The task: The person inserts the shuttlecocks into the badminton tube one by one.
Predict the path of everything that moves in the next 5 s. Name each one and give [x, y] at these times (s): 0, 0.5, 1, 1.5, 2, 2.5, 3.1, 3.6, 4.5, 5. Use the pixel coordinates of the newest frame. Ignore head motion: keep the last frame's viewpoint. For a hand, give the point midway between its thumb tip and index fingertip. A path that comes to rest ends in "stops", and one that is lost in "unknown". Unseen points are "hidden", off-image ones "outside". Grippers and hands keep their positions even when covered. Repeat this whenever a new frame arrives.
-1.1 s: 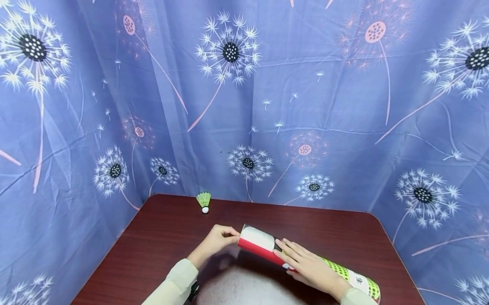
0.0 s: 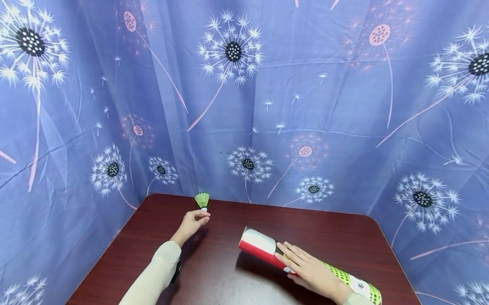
green shuttlecock: [202, 201] [202, 201] [203, 202] [204, 201] [206, 210] [206, 216] [208, 215] [212, 217] [232, 226] [237, 227]
left hand: [211, 217] [201, 207] [202, 199] [206, 196] [202, 205] [200, 214] [200, 215] [204, 218] [225, 230] [233, 233]

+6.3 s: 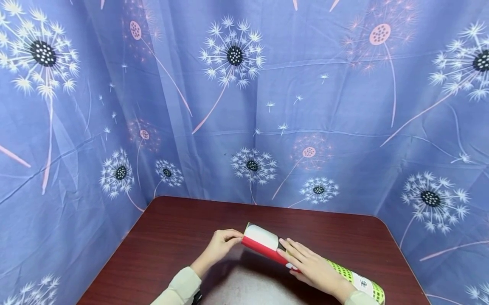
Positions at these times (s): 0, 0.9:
red, white and green badminton tube: [312, 263] [313, 252]
left hand: [246, 239] [227, 242]
right hand: [286, 262] [290, 247]

